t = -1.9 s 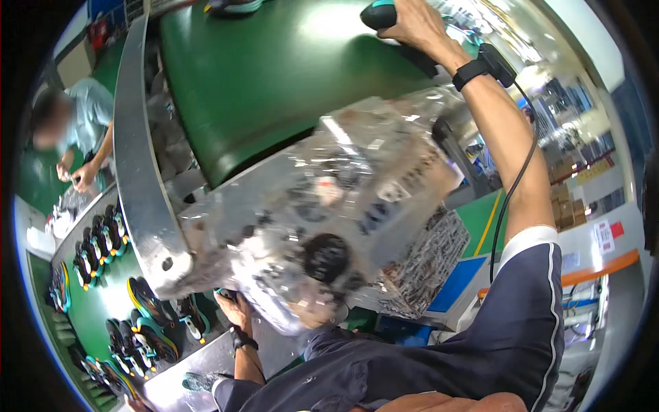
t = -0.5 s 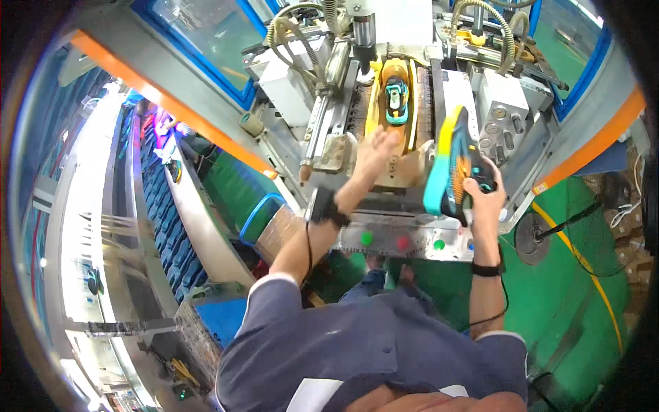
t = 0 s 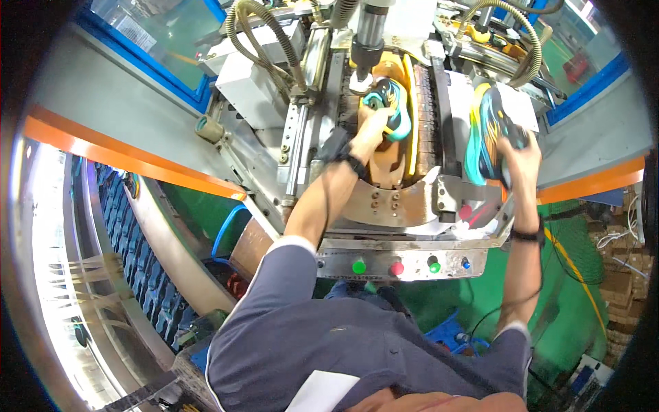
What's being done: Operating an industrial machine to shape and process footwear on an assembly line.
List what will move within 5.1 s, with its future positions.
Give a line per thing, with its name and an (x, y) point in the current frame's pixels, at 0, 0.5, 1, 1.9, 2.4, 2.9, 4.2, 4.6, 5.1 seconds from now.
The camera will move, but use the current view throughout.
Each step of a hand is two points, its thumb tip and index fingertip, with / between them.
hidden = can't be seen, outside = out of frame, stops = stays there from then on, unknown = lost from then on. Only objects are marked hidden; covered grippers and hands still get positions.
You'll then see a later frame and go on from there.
black sneaker with teal and yellow sole: (492, 136) (399, 104) (407, 77) (407, 77) (407, 77) (407, 77) (407, 77) (396, 86) (405, 146)
black sneaker with teal and yellow sole: (389, 107) (269, 251) (297, 324) outside outside outside stops
black sneaker with teal and yellow sole: hidden hidden hidden hidden hidden hidden (431, 278) (519, 203) (465, 100)
left hand: (392, 109)/(381, 104) (274, 291)/(262, 269) (310, 336)/(302, 327) outside outside outside (400, 279)/(377, 236) (426, 109)/(396, 97) (396, 160)/(394, 150)
right hand: (499, 141)/(512, 126) (382, 90)/(397, 78) (338, 245)/(333, 239) (149, 399)/(145, 402) unknown

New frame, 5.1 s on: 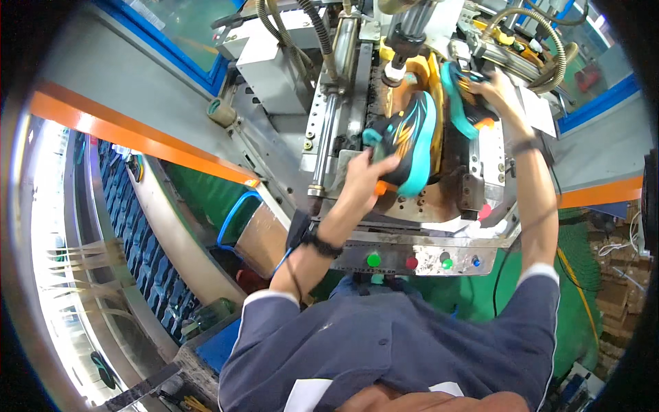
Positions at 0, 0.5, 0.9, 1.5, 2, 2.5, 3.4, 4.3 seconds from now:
black sneaker with teal and yellow sole: (405, 142) (264, 290) (322, 343) (318, 409) (312, 408) (306, 410) (312, 410) (312, 410)
black sneaker with teal and yellow sole: (465, 98) (404, 106) (415, 92) stops
black sneaker with teal and yellow sole: hidden hidden hidden hidden hidden outside outside (477, 217)
left hand: (396, 159)/(394, 148) (275, 315)/(264, 300) (331, 342)/(328, 334) (326, 405)/(327, 404) (317, 398)/(319, 404) (313, 398)/(316, 407) (281, 408)/(274, 397) (454, 232)/(433, 195)
right hand: (472, 84)/(486, 75) (404, 91)/(411, 80) (355, 236)/(350, 232) (330, 223)/(328, 215) outside outside unknown

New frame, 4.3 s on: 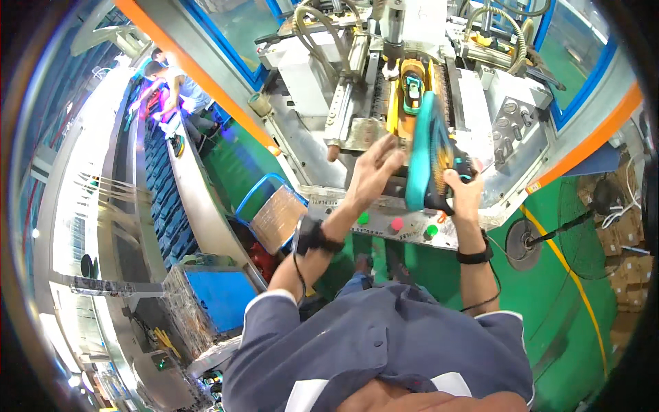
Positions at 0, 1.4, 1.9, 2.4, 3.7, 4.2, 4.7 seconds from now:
black sneaker with teal and yellow sole: (413, 89) (270, 232) (292, 295) (256, 385) hidden hidden hidden
black sneaker with teal and yellow sole: (435, 157) (395, 81) (400, 94) stops
black sneaker with teal and yellow sole: hidden hidden hidden hidden (117, 369) (192, 313) (432, 182)
left hand: (402, 156)/(390, 136) (282, 261)/(272, 257) (298, 310)/(298, 306) (266, 389)/(268, 386) (243, 365)/(247, 356) (186, 329)/(203, 302) (415, 194)/(397, 159)
right hand: (444, 172)/(457, 153) (384, 98)/(393, 79) (351, 206)/(349, 204) (158, 246)/(156, 242) (114, 358)/(99, 361) (190, 284)/(157, 283) (439, 189)/(449, 167)

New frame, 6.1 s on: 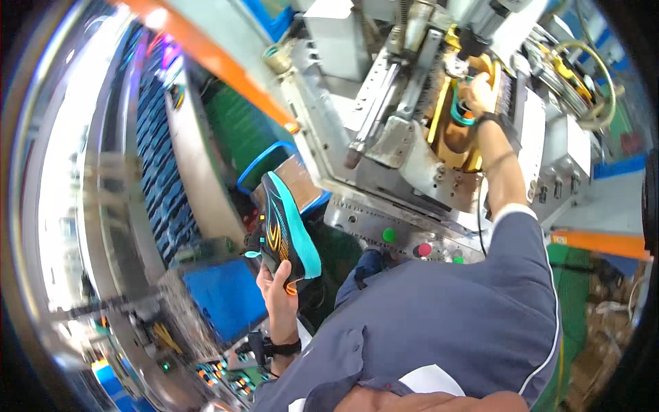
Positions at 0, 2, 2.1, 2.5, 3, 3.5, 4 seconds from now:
black sneaker with teal and yellow sole: (285, 231) (272, 360) (280, 367) stops
black sneaker with teal and yellow sole: (466, 98) hidden hidden hidden hidden (536, 176) (474, 99)
black sneaker with teal and yellow sole: hidden hidden hidden (138, 406) (249, 326) (491, 231) (541, 248)
left hand: (285, 271)/(275, 253) (273, 351)/(275, 363) (271, 352)/(272, 362) (257, 368)/(253, 364) (270, 330)/(248, 307) (478, 254)/(471, 215) (477, 115)/(460, 98)

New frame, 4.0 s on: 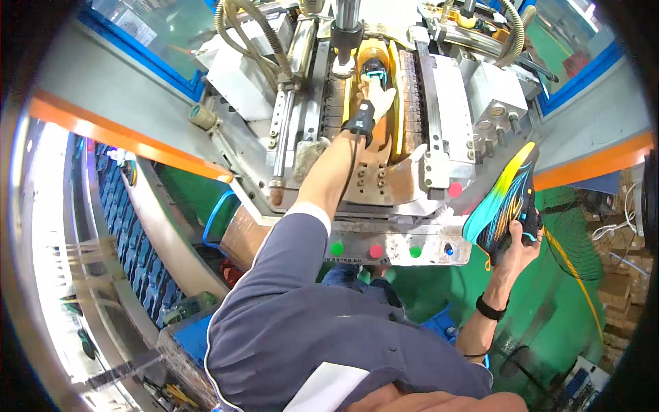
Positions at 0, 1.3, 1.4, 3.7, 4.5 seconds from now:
black sneaker with teal and yellow sole: (374, 76) (257, 330) (260, 330) hidden hidden
black sneaker with teal and yellow sole: (505, 206) (394, 77) stops
left hand: (389, 91)/(366, 81) (277, 325)/(277, 318) (282, 326)/(282, 320) (258, 399)/(252, 395) (381, 259)/(358, 221)
right hand: (516, 220)/(532, 209) (320, 227)/(314, 223) (322, 227)/(317, 222) unknown

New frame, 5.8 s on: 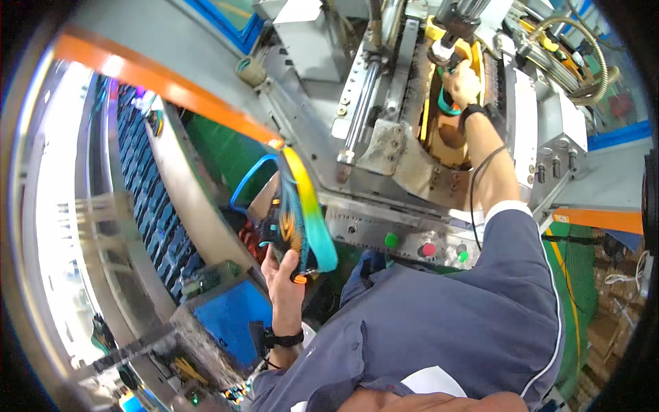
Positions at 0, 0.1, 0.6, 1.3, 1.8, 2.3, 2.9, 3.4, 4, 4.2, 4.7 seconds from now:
black sneaker with teal and yellow sole: (299, 214) (282, 247) (319, 338) (275, 410) (262, 398) hidden hidden hidden hidden hidden hidden
black sneaker with teal and yellow sole: (451, 91) (449, 89) (463, 94) (463, 94) (463, 94) (463, 94) (463, 94) (463, 94) (473, 85) (470, 95) (350, 209)
black sneaker with teal and yellow sole: hidden hidden hidden hidden (149, 394) (152, 402) (225, 395) (463, 256) (559, 236) (567, 175) (470, 100)
left hand: (296, 251)/(291, 231) (282, 275)/(278, 261) (324, 326)/(324, 314) (288, 396)/(288, 392) (269, 391)/(274, 392) (279, 391)/(276, 386) (237, 409)/(222, 366) (461, 292)/(444, 248) (482, 103)/(456, 81) (475, 102)/(465, 94) (339, 249)/(329, 223)
right hand: (447, 71)/(464, 67) (443, 74)/(460, 65) (378, 214)/(376, 210) (149, 345)/(141, 352) (140, 389)/(150, 404) (151, 401)/(148, 406) (187, 399)/(172, 380) (466, 268)/(484, 230) (564, 251)/(577, 239) (577, 188)/(586, 182) (470, 83)/(483, 81)

